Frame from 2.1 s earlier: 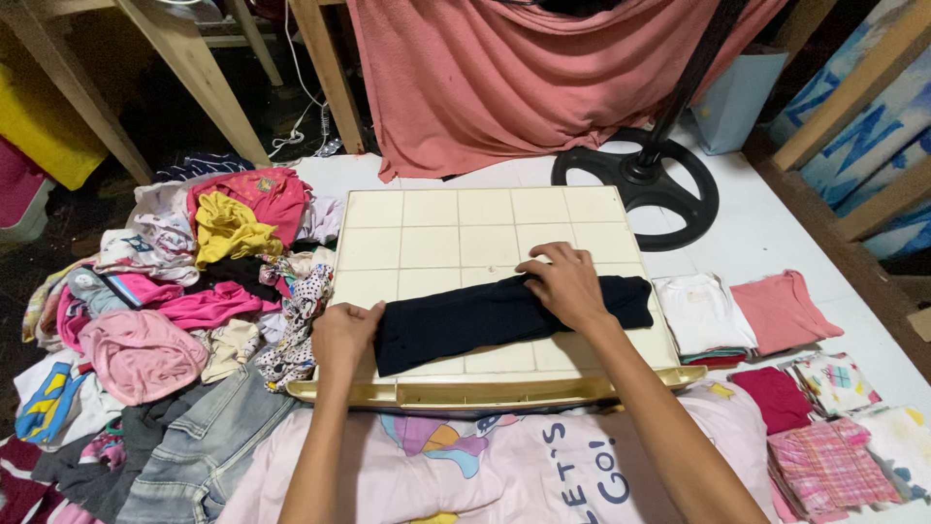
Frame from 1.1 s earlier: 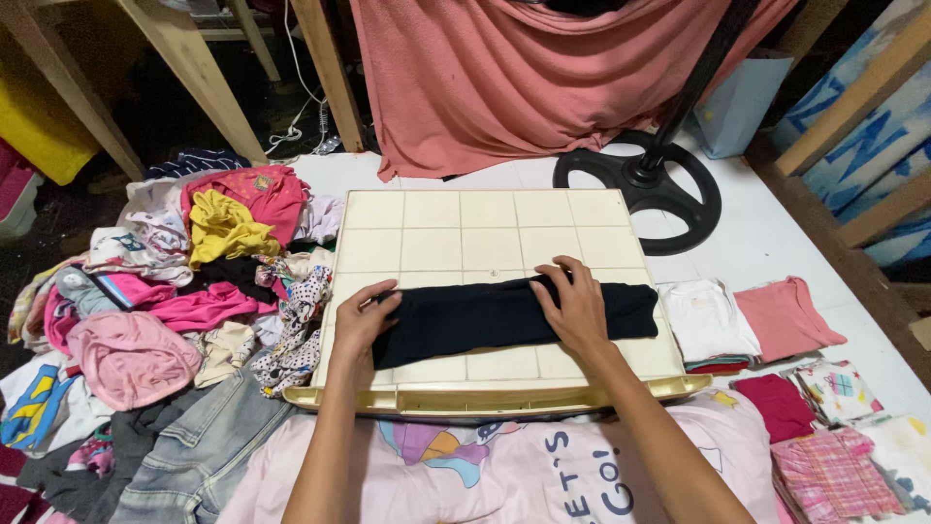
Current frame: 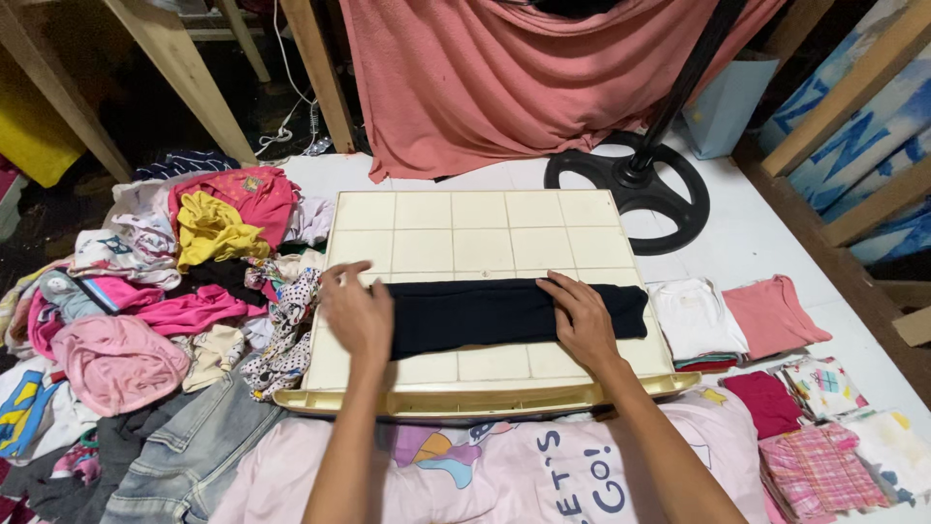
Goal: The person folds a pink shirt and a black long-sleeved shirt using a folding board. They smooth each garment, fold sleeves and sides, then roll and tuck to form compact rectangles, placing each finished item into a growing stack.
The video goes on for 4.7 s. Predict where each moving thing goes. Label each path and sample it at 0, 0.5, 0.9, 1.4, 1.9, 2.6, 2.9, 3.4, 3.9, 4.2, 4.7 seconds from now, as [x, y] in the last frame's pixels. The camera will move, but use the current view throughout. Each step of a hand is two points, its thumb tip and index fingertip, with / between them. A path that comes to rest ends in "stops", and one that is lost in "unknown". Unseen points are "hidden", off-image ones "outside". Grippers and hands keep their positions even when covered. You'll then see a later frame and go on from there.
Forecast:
black long-sleeved shirt: [498, 311] [500, 311] [501, 312] [504, 311] [496, 312] [499, 315] [489, 318] [445, 304] [448, 314] [456, 318] [444, 326]
left hand: [379, 283]/[368, 271] [420, 303]/[396, 298] [420, 297]/[391, 314] [445, 292]/[426, 279] [555, 308]/[556, 281] [579, 335]/[553, 286] [589, 351]/[530, 266] [468, 282]/[478, 274] [452, 302]/[444, 295] [432, 329]/[388, 311] [496, 337]/[489, 297]
right hand: [559, 304]/[542, 280] [557, 297]/[557, 275] [556, 298]/[555, 276] [572, 301]/[569, 276] [591, 296]/[592, 273] [605, 305]/[635, 301] [563, 273]/[600, 249] [495, 296]/[500, 256] [511, 338]/[492, 285] [522, 344]/[499, 291] [496, 298]/[493, 270]

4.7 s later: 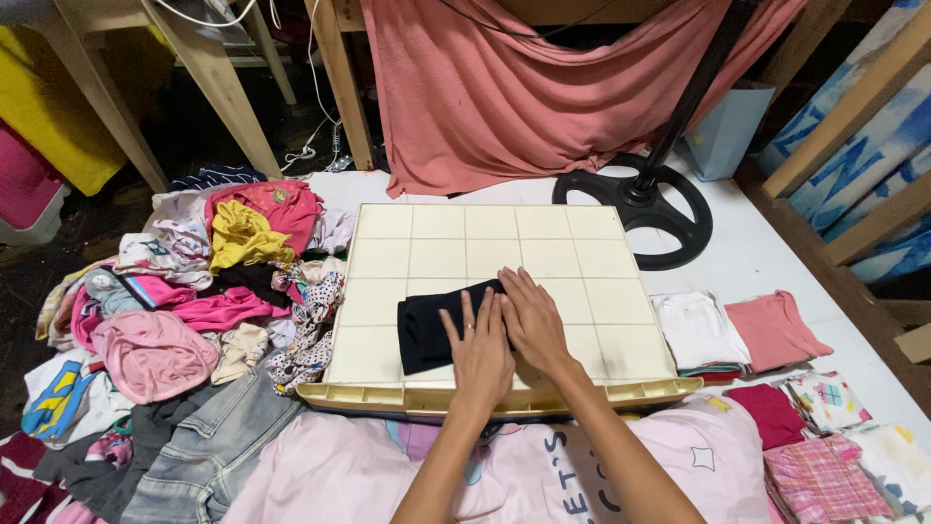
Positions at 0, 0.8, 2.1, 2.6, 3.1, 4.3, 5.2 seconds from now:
black long-sleeved shirt: [454, 323] [461, 320] [479, 320] [498, 309] [466, 324] [470, 339] [483, 336]
left hand: [502, 334]/[496, 297] [478, 333]/[470, 298] [479, 334]/[476, 307] [499, 356]/[498, 308] [415, 289]/[440, 292] [446, 303]/[427, 315] [467, 303]/[450, 294]
right hand: [503, 298]/[500, 273] [484, 323]/[489, 284] [513, 333]/[552, 305] [497, 315]/[523, 302] [492, 352]/[482, 303] [490, 303]/[497, 328] [477, 330]/[500, 280]

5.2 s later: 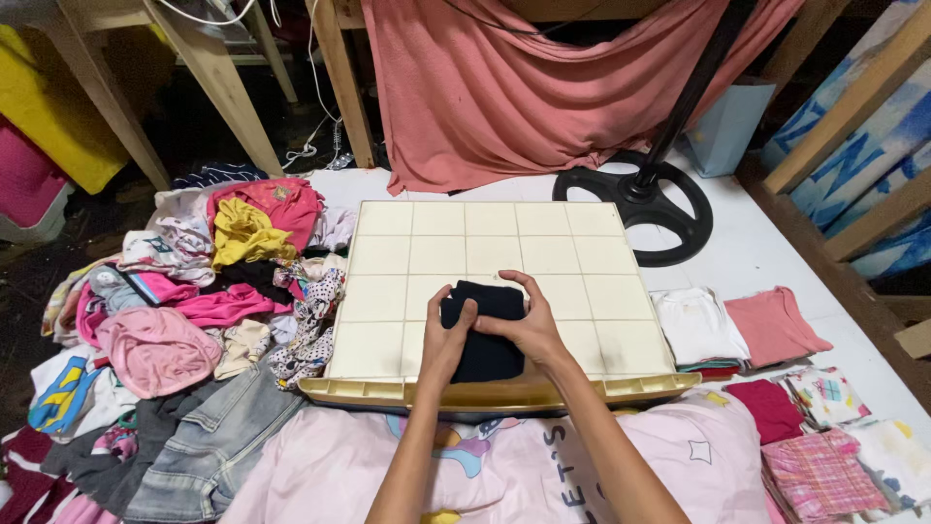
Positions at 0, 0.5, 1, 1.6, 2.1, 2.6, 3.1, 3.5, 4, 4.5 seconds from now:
black long-sleeved shirt: [484, 330] [498, 343] [506, 343] [500, 318] [514, 317] [525, 332] [525, 337] [527, 338] [524, 331] [519, 333]
left hand: [469, 298]/[452, 289] [481, 303]/[483, 315] [490, 302]/[484, 320] [460, 301]/[474, 309] [506, 307]/[470, 285] [495, 303]/[483, 310] [516, 304]/[501, 319] [504, 306]/[502, 327] [477, 305]/[463, 317] [507, 345]/[482, 354]
right hand: [479, 324]/[501, 275] [493, 303]/[506, 293] [515, 290]/[516, 313] [509, 320]/[511, 310] [527, 312]/[531, 294] [544, 296]/[556, 309] [538, 298]/[537, 306] [551, 292]/[549, 327] [558, 290]/[563, 310] [533, 350]/[556, 359]

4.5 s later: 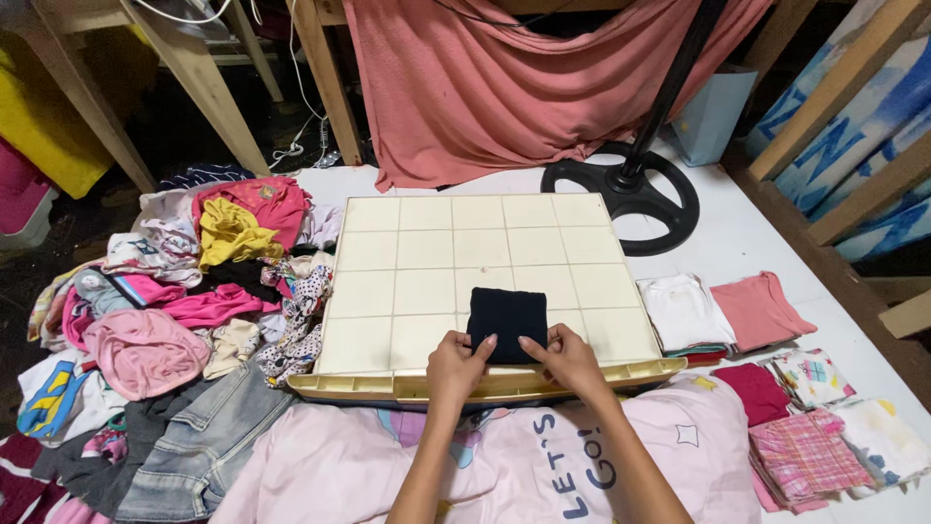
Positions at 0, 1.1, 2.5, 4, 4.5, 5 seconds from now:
left hand: [496, 337]/[472, 347] [475, 349]/[474, 353] [451, 329]/[455, 346] [474, 332]/[465, 351] [477, 328]/[454, 326] [526, 318]/[470, 304]
right hand: [522, 341]/[545, 350] [488, 318]/[501, 288] [497, 316]/[502, 291] [528, 335]/[547, 323] [529, 337]/[547, 321] [529, 344]/[544, 321]

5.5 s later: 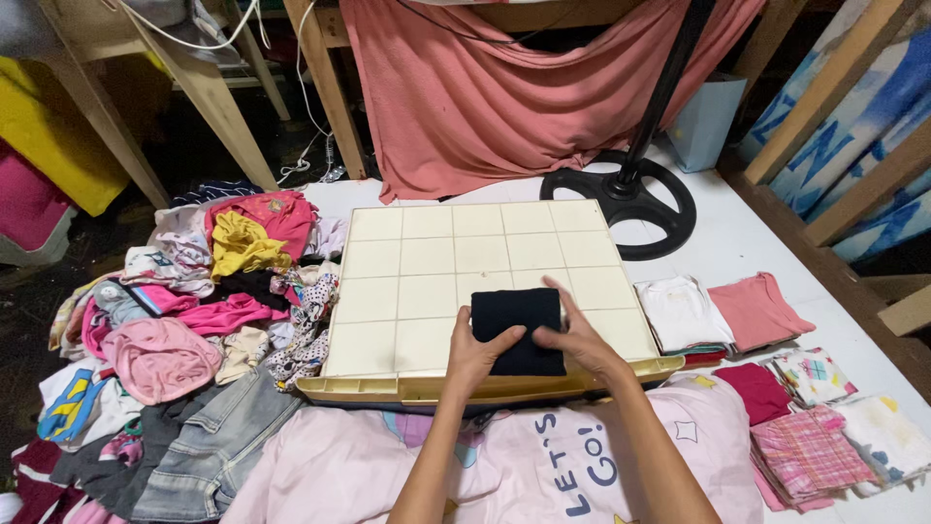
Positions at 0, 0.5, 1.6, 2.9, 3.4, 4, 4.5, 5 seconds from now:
left hand: [519, 329]/[489, 312] [466, 303]/[456, 313] [485, 304]/[443, 303] [498, 311]/[488, 320] [475, 310]/[456, 313] [504, 314]/[499, 314] [514, 316]/[503, 319] [482, 311]/[477, 321]
right hand: [534, 333]/[545, 285] [506, 330]/[517, 303] [511, 313]/[532, 320] [522, 314]/[526, 312] [524, 314]/[541, 316] [517, 319]/[521, 311] [573, 285]/[537, 295] [538, 309]/[543, 319]

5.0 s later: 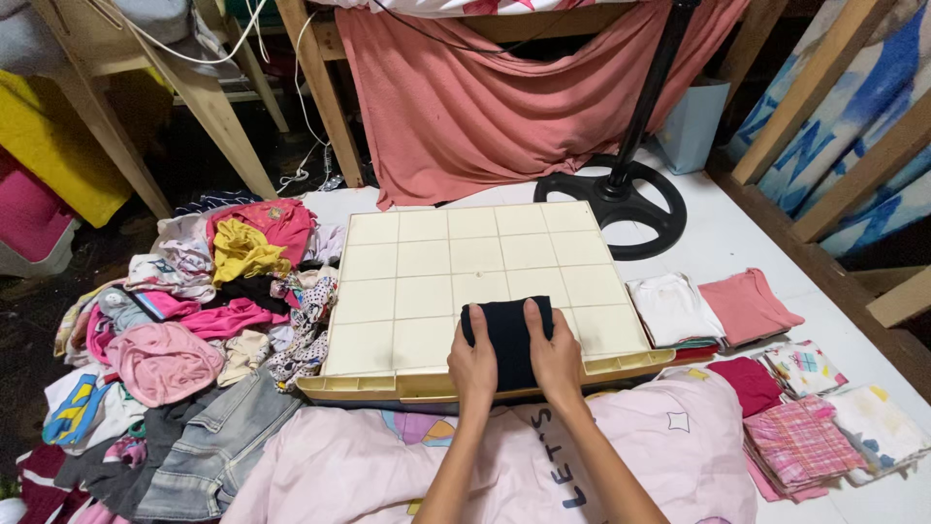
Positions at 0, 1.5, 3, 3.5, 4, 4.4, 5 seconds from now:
left hand: [477, 308]/[473, 319] [516, 311]/[496, 321] [507, 312]/[495, 314] [502, 313]/[495, 318] [488, 311]/[492, 325] [494, 310]/[477, 323] [498, 310]/[493, 325]
right hand: [531, 304]/[538, 316] [564, 292]/[529, 303] [522, 306]/[529, 311] [520, 307]/[527, 314] [523, 304]/[528, 318] [538, 299]/[541, 320] [531, 302]/[536, 324]

